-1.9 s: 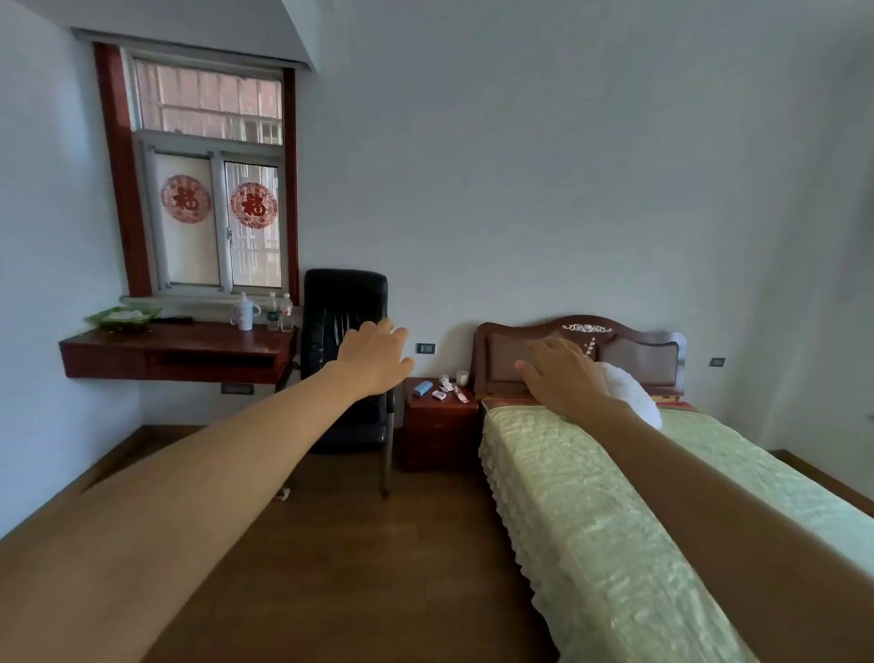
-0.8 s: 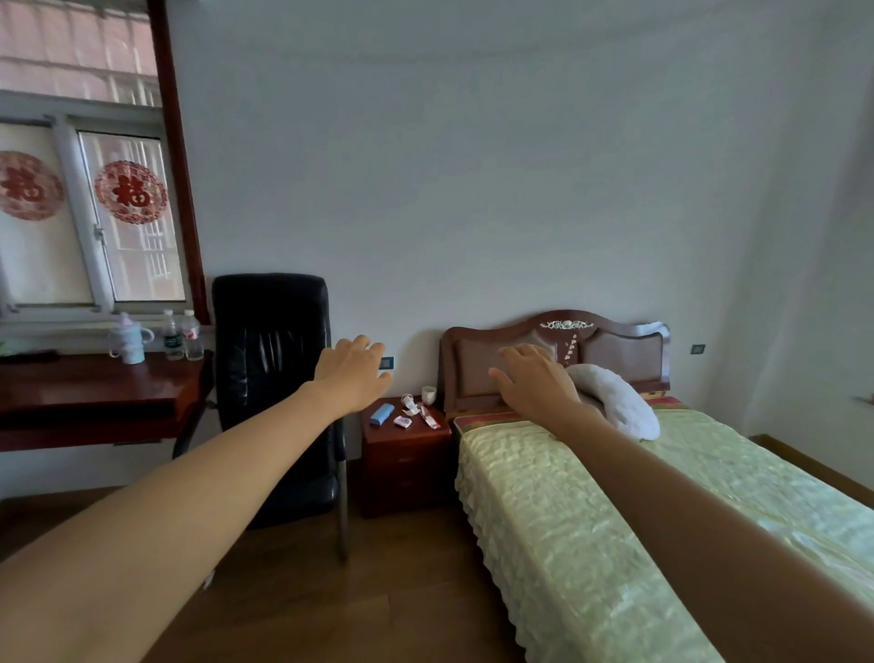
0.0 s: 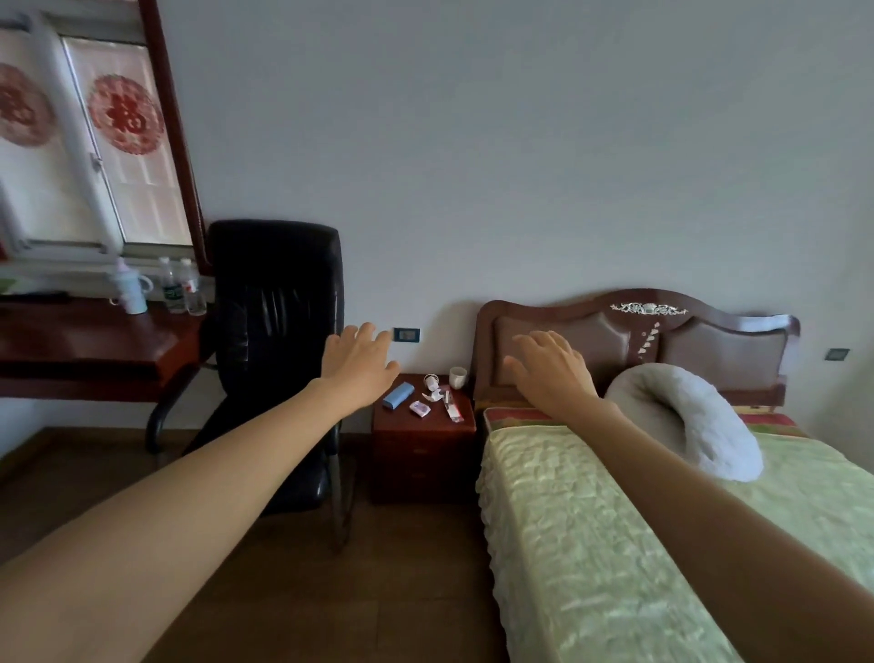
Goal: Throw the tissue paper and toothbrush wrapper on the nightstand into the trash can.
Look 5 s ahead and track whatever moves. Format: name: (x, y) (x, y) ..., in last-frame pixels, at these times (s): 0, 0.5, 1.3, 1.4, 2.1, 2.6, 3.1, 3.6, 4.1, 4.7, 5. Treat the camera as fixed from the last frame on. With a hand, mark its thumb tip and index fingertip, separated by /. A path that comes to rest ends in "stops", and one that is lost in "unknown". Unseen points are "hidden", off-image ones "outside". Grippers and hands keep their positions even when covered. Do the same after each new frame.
crumpled white tissue: (433, 396) (433, 396) (433, 396) (433, 396) (433, 396) (433, 396) (433, 396) (435, 393) (425, 390) (432, 352) (435, 339)
red and clear toothbrush wrapper: (452, 406) (452, 406) (452, 406) (452, 406) (452, 406) (452, 406) (452, 406) (450, 405) (446, 402) (464, 363) (474, 359)
left hand: (394, 354)/(382, 332) (406, 337)/(398, 327) (428, 349)/(419, 342) (428, 351)/(419, 344) (423, 366)/(418, 361) (432, 389)/(428, 384) (439, 402)/(440, 390) (435, 394)/(435, 390) (427, 390)/(425, 386) (433, 353)/(431, 349) (436, 341)/(436, 336)
right hand: (510, 355)/(517, 340) (472, 336)/(477, 329) (480, 347)/(481, 345) (480, 350)/(481, 348) (463, 367)/(466, 367) (458, 391)/(461, 393) (456, 401)/(457, 401) (450, 400)/(455, 398) (446, 400)/(447, 398) (467, 363)/(468, 359) (473, 359)/(475, 356)

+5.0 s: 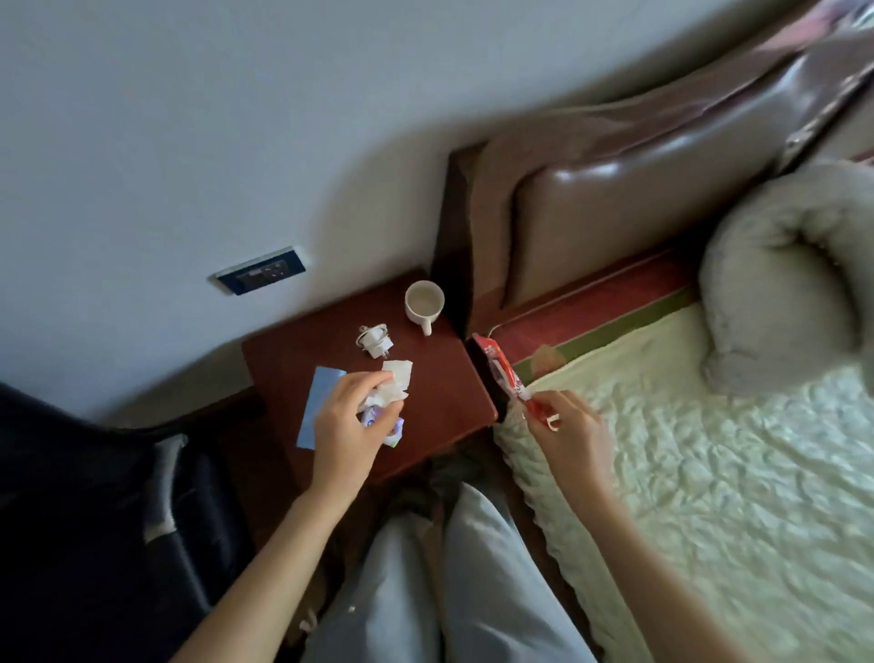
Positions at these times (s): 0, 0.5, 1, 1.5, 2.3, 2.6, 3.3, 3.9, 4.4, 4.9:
crumpled white tissue: (391, 384) (537, 491) outside outside hidden hidden hidden hidden hidden outside
red and clear toothbrush wrapper: (511, 377) (669, 574) outside outside hidden hidden hidden hidden hidden outside
left hand: (399, 403)/(390, 377) (537, 518)/(548, 486) outside outside unknown
right hand: (525, 414)/(527, 404) (664, 637)/(675, 634) outside outside unknown

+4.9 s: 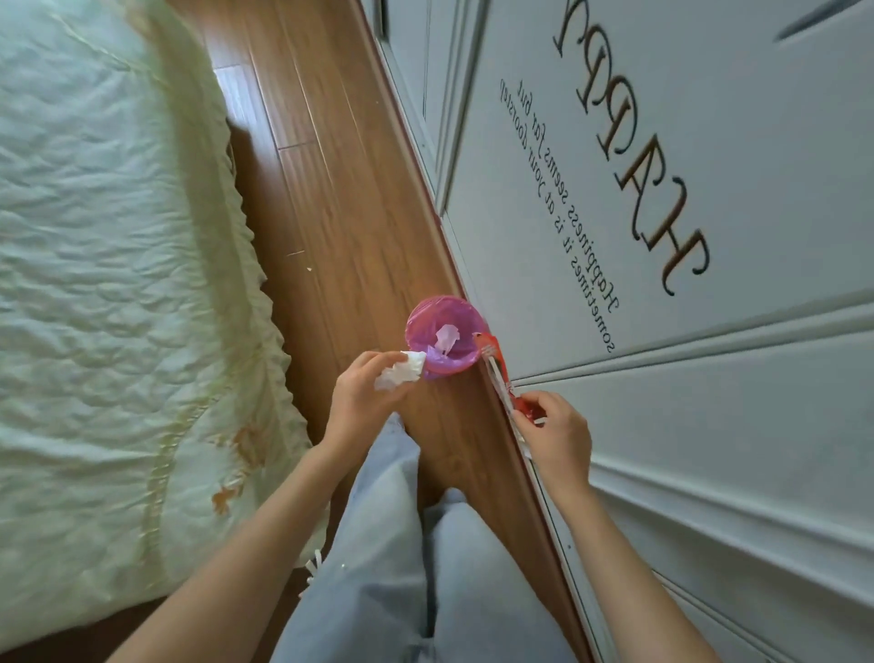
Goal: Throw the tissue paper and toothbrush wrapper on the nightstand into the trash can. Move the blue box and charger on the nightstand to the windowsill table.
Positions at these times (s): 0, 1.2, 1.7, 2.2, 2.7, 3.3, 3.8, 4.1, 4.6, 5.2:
crumpled white tissue: (402, 370) (441, 329) (443, 325) hidden hidden hidden hidden hidden hidden hidden
red and clear toothbrush wrapper: (503, 377) (470, 341) (454, 337) (448, 339) (437, 342) hidden hidden hidden hidden hidden
left hand: (410, 387)/(404, 360) (443, 332)/(437, 322) (416, 339)/(412, 323) (362, 323)/(351, 309) (270, 449)/(237, 440) outside outside unknown
right hand: (513, 413)/(516, 403) (477, 354)/(478, 349) (456, 333)/(459, 330) (416, 310)/(420, 297) (365, 370)/(355, 346) outside outside outside unknown

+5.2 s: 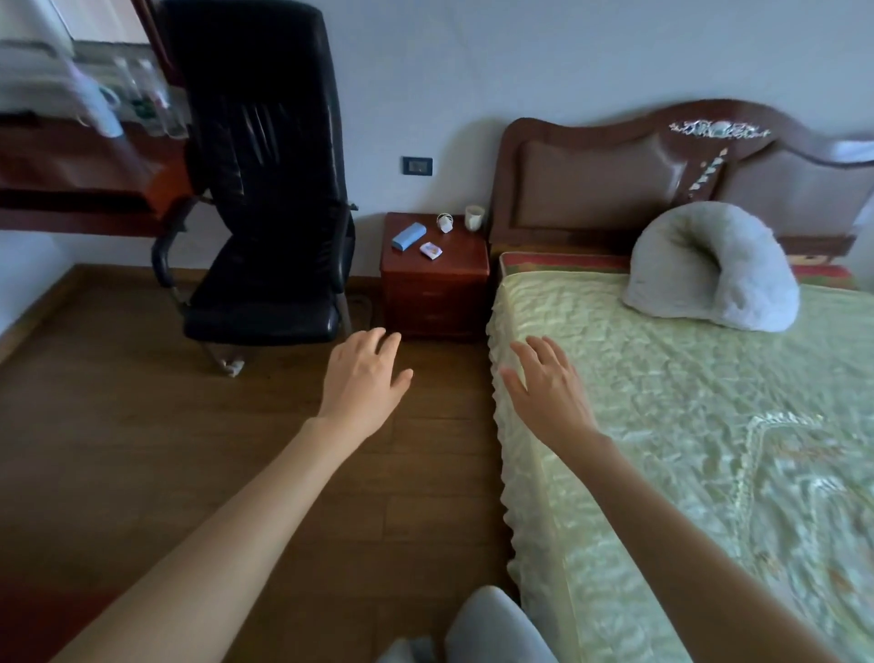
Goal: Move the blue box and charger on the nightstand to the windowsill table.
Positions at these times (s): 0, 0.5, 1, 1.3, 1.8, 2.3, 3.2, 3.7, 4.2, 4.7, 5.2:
blue box: (408, 236) (408, 236) (408, 236) (408, 236) (408, 236) (408, 236) (412, 235) (413, 226) (411, 227) (403, 199) (382, 174)
white charger with wrapped cable: (445, 223) (445, 223) (445, 223) (445, 223) (445, 223) (445, 223) (445, 223) (445, 223) (442, 222) (436, 188) (423, 152)
left hand: (408, 371)/(392, 335) (417, 247)/(404, 226) (407, 196)/(395, 183) (402, 170)/(393, 159) (413, 169)/(406, 162) (417, 188)/(407, 184) (414, 242)/(404, 232) (414, 232)/(405, 222) (412, 233)/(402, 223) (406, 205)/(393, 195) (396, 173)/(371, 177)
right hand: (506, 365)/(516, 341) (486, 239)/(493, 230) (464, 191)/(471, 186) (453, 162)/(461, 158) (458, 159)/(463, 157) (455, 173)/(457, 177) (444, 221)/(447, 218) (436, 226)/(445, 213) (439, 230)/(443, 220) (433, 197)/(434, 184) (424, 165)/(416, 151)

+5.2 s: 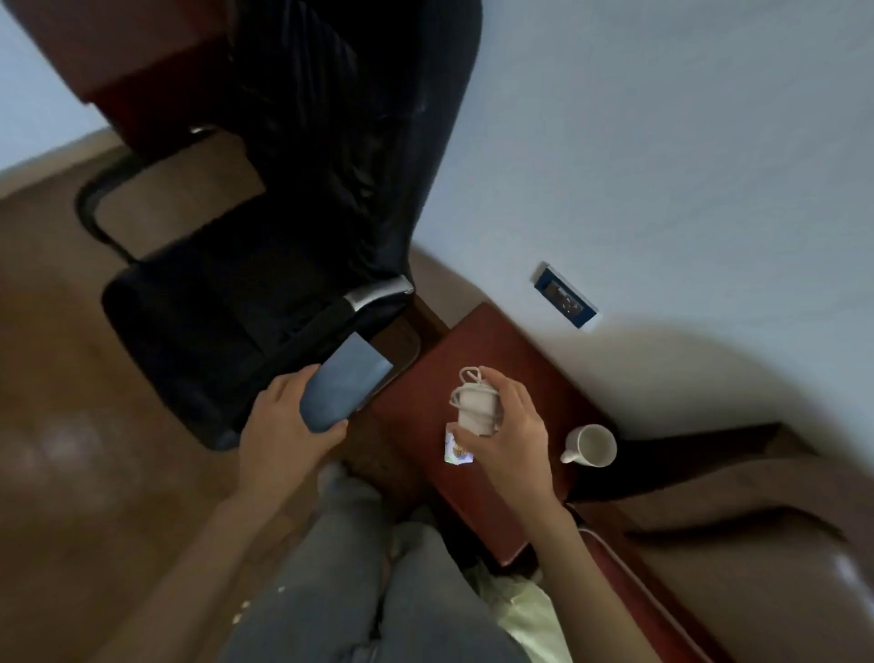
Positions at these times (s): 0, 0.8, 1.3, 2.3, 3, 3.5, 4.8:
blue box: (343, 383) outside outside outside outside outside outside
white charger with wrapped cable: (475, 405) outside outside outside outside outside outside
left hand: (350, 424)/(320, 370) outside outside outside outside outside outside
right hand: (452, 430)/(476, 375) outside outside outside outside outside outside

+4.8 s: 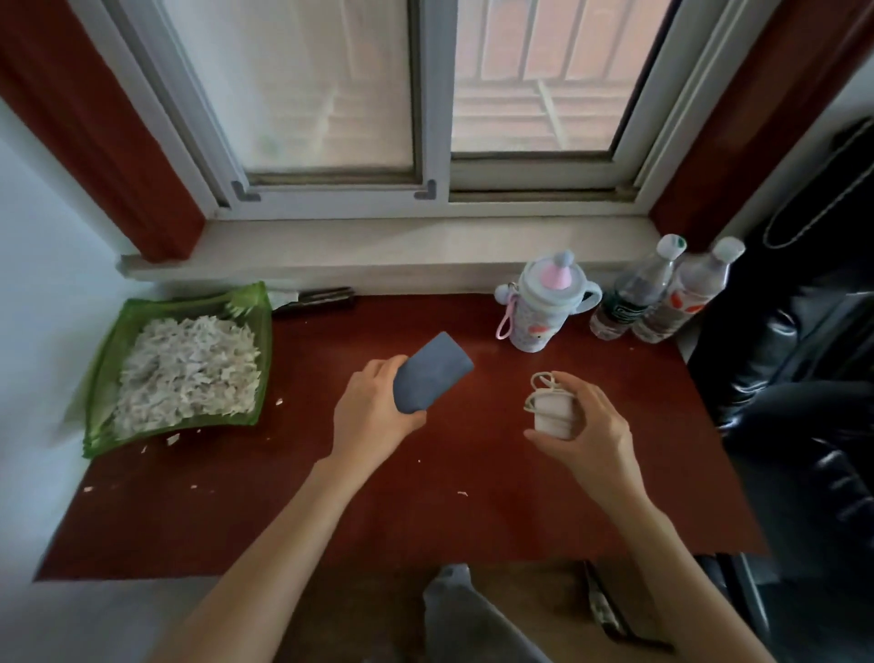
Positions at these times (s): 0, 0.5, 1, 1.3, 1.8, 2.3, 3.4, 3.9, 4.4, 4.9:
blue box: (430, 373) (456, 334) (455, 321) (456, 321) (456, 322) (441, 321) stops
white charger with wrapped cable: (552, 409) (568, 385) (552, 386) (551, 385) (539, 383) (452, 368) (310, 332) stops
left hand: (426, 414)/(407, 359) (441, 358)/(442, 319) (440, 341)/(447, 308) (439, 340)/(449, 315) (437, 340)/(441, 309) (375, 421)/(364, 392) (338, 489)/(311, 453) (338, 493)/(311, 456) (355, 466)/(351, 442) (471, 476)/(479, 448)
right hand: (526, 434)/(549, 375) (544, 407)/(567, 359) (528, 403)/(555, 361) (526, 403)/(553, 361) (514, 402)/(540, 359) (436, 395)/(449, 347) (305, 356)/(307, 320) (298, 357)/(316, 307) (404, 401)/(413, 381) (535, 508)/(557, 497)

